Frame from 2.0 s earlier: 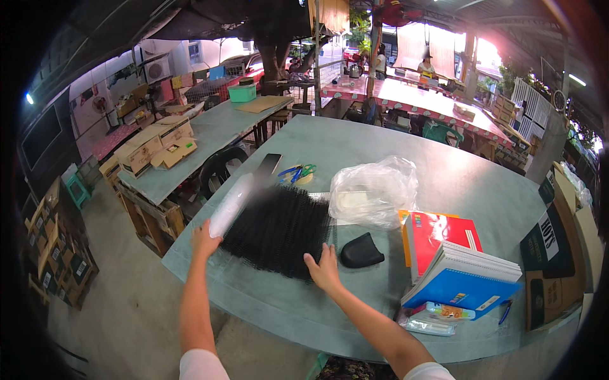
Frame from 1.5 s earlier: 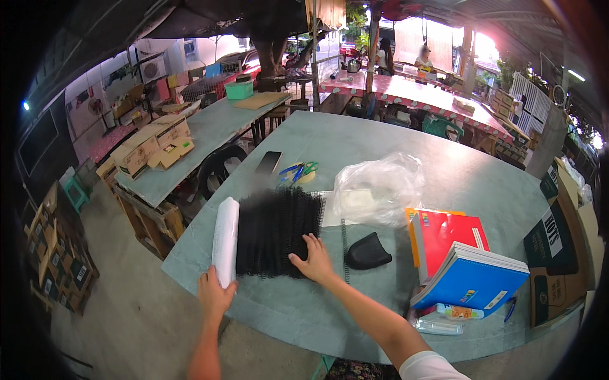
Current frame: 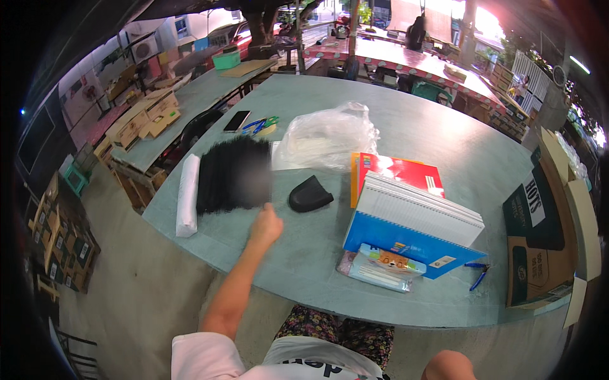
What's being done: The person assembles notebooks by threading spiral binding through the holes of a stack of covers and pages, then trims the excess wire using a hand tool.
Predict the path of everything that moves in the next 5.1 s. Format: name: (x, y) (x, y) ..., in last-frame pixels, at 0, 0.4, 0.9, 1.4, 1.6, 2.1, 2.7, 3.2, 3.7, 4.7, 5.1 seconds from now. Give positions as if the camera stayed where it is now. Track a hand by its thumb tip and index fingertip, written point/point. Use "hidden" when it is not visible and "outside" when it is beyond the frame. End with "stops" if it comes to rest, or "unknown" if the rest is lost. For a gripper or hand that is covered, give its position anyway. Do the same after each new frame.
blue notebook: (409, 249) (410, 234) (415, 254) (412, 231) (408, 228) (418, 250) (404, 243) (370, 329) (339, 332) (356, 329) (345, 322)
green notebook: hidden hidden hidden hidden hidden (413, 228) (415, 204) hidden hidden hidden hidden
stack of unbound notebooks: (419, 209) (427, 203) (421, 239) (418, 202) (415, 195) (425, 224) (410, 215) (375, 300) (345, 313) (364, 308) (352, 305)
pack of wet wipes: (384, 268) (384, 268) (384, 268) (384, 268) (384, 268) (384, 268) (382, 266) (352, 351) (331, 344) stops
black spiral coil: (270, 190) (274, 258) (311, 213) (312, 249) (304, 249) (271, 240) (307, 279) hidden hidden (295, 315) (294, 311)
left hand: (276, 213)/(269, 212) (293, 227)/(290, 220) (314, 227)/(315, 214) (325, 279)/(331, 269) (302, 236)/(294, 226) (288, 236)/(282, 219) (360, 257)/(361, 221) (314, 342)/(311, 312) (301, 333)/(300, 316) (309, 323)/(296, 305) (310, 320)/(296, 305)
right hand: outside (398, 212)/(407, 182) (389, 252)/(383, 235) (370, 202)/(395, 199) (378, 203)/(389, 187) (389, 243)/(383, 229) (421, 266)/(437, 243) (396, 339)/(410, 311) (366, 341)/(376, 330) (404, 322)/(422, 305) (400, 309)/(406, 304)

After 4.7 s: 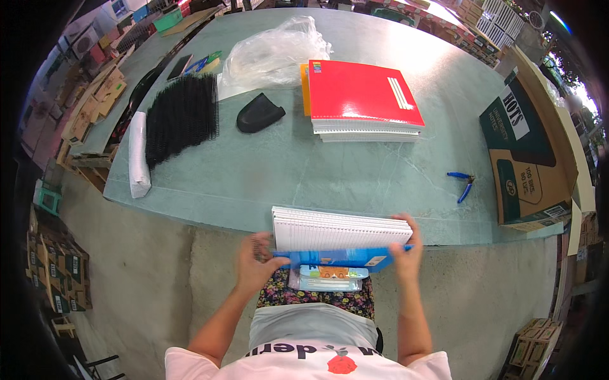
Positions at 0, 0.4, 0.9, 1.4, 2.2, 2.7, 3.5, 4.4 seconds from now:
blue notebook: (338, 257) (324, 252) (332, 249) (330, 259) (329, 258) (333, 255) (333, 252) (328, 257)
stack of unbound notebooks: (340, 229) (325, 229) (335, 232) (329, 229) stops
black rubber pad: (259, 114) (259, 114) (259, 114) (259, 114) (259, 114) (259, 114) (259, 114) (223, 237)
black spiral coil: (261, 251) (258, 245) (255, 235) (245, 253) (213, 269) (226, 251) (256, 238) hidden
left hand: (284, 259)/(266, 241) (284, 255)/(266, 240) (247, 241)/(255, 236) (246, 252)/(249, 245) (260, 251)/(257, 240) (262, 252)/(260, 242) (265, 249)/(266, 231) (225, 227)/(214, 200)
right hand: (389, 240)/(407, 219) (382, 227)/(388, 220) (292, 240)/(288, 226) (287, 260)/(279, 247) (289, 255)/(272, 242) (286, 254)/(271, 241) (275, 245)/(277, 238) (287, 235)/(280, 226)

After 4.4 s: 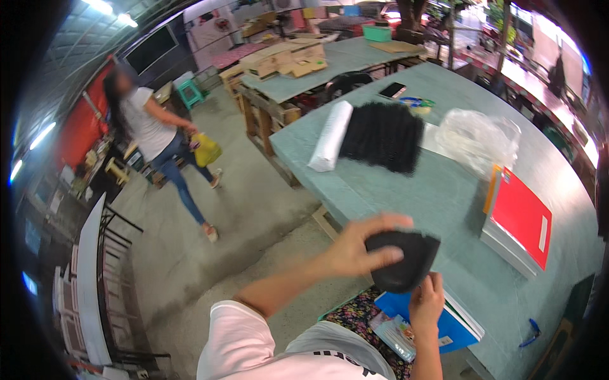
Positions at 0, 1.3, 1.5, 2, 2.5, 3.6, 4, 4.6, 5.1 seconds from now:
blue notebook: (430, 321) (428, 319) (423, 316) (419, 315) (424, 317) (426, 323) (416, 311) (424, 321) (429, 328)
black rubber pad: (403, 260) (405, 307) (403, 300) (409, 316) (421, 317) (457, 305) (432, 350) (450, 237) (450, 237)
blue-handled wire cutters: (531, 332) (531, 332) (531, 332) (531, 332) (531, 332) (531, 332) (531, 332) (531, 332) (517, 318)
black spiral coil: hidden (381, 256) (373, 253) (386, 259) (398, 266) (403, 273) (428, 300) (433, 312) (435, 321)
left hand: (399, 254)/(402, 229) (391, 296)/(407, 290) (395, 291)/(410, 281) (403, 303)/(418, 297) (416, 301)/(431, 293) (448, 308)/(465, 299) (439, 331)/(455, 325) (509, 316)/(516, 302) (502, 312)/(508, 305)
right hand: (414, 287)/(416, 278) (425, 306)/(429, 300) (434, 325)/(441, 315) (442, 336)/(447, 328) (444, 335)/(448, 327) (463, 333)/(447, 325) (463, 333)/(445, 324) (440, 337)/(446, 326) (437, 337)/(443, 325)

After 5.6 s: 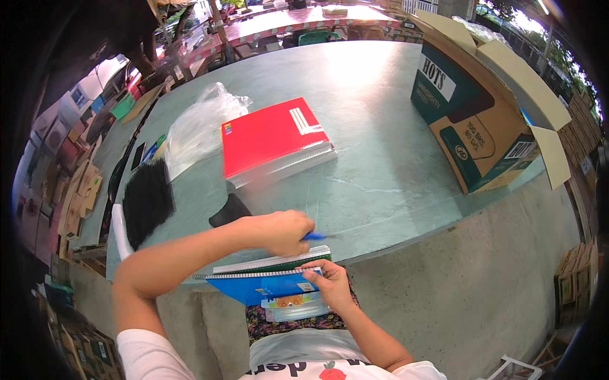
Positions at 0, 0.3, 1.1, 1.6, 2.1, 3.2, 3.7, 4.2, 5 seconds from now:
blue notebook: (265, 285) (259, 287) (256, 287) (267, 289) (253, 289) (248, 295) (248, 299) (256, 296) (252, 293)
blue-handled wire cutters: (314, 237) (292, 264) (293, 271) (287, 263) (193, 298) (202, 300) (201, 301) (193, 316) (169, 258)
black spiral coil: (259, 275) (253, 275) (251, 276) (283, 272) (214, 283) (257, 280) (259, 283) (267, 282) (257, 282)
left hand: (301, 245)/(303, 232) (281, 271)/(282, 261) (283, 273)/(277, 265) (277, 263)/(279, 249) (209, 307)/(213, 302) (221, 307)/(221, 305) (219, 308)/(214, 300) (212, 306)/(231, 310) (202, 257)/(203, 256)
right hand: (303, 274)/(299, 266) (303, 274)/(300, 264) (304, 278)/(300, 267) (307, 276)/(304, 265) (232, 288)/(228, 278) (223, 288)/(209, 289) (221, 291)/(206, 290) (223, 288)/(224, 280) (249, 299)/(237, 287)

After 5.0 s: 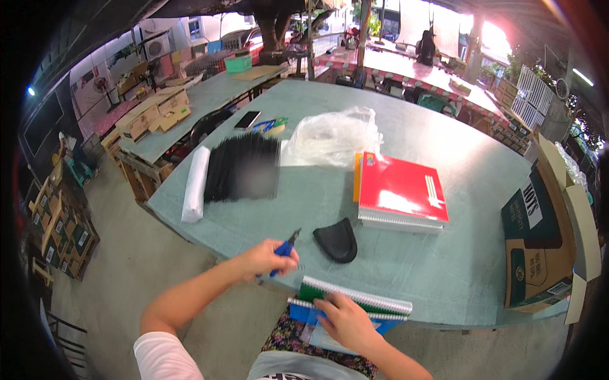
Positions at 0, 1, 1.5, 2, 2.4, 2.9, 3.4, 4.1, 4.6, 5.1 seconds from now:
blue notebook: (346, 318) (475, 268) (466, 268) stops
green notebook: (354, 300) (354, 300) (342, 303) (345, 312) (343, 316) (351, 312) (350, 309) (350, 313) (353, 313) (326, 312)
blue-handled wire cutters: (285, 250) (294, 222) (282, 225) stops
black spiral coil: (347, 310) (457, 268) (451, 264) stops
black spiral coil: hidden hidden (287, 167) (218, 198) (240, 252) (261, 251) (244, 300) (297, 290) (293, 290) hidden
left hand: (296, 260)/(294, 257) (297, 229)/(291, 215) (283, 190)/(280, 186) (204, 176)/(214, 177) (249, 236)/(251, 227) (272, 258)/(272, 249) (299, 292)/(300, 284) (292, 296)/(293, 293) (289, 297)/(292, 288) (303, 292)/(303, 284)
right hand: (322, 318)/(318, 303) (441, 274)/(460, 264) (347, 308)/(356, 281) (332, 306)/(327, 294) (335, 322)/(326, 312) (316, 295)/(319, 288) (312, 291)/(316, 285) (305, 301)/(309, 294) (300, 295)/(303, 290) (312, 290)/(315, 280)

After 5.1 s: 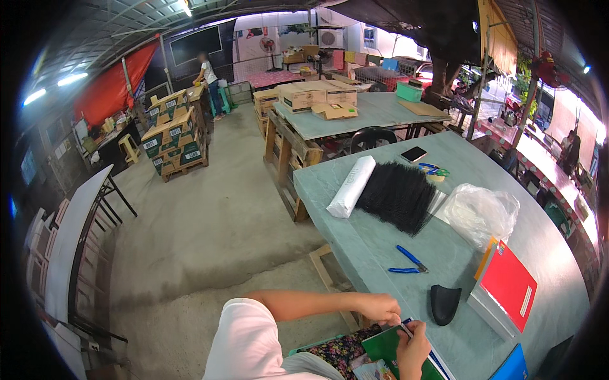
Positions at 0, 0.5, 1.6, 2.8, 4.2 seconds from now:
green notebook: (402, 353) (394, 350) (410, 364) (410, 370) (413, 371)
black rubber pad: (443, 304) (442, 306) (406, 321) (421, 352) (437, 364)
black spiral coil: hidden hidden (366, 291) (402, 300) (408, 317)
left hand: (393, 327)/(396, 321) (445, 292)/(443, 278) (387, 327)/(408, 321) (416, 341)/(437, 338) (428, 360)/(448, 361)
right hand: (400, 330)/(409, 324) (397, 329)/(401, 323) (415, 359)/(421, 355) outside/(429, 377) outside/(428, 378)

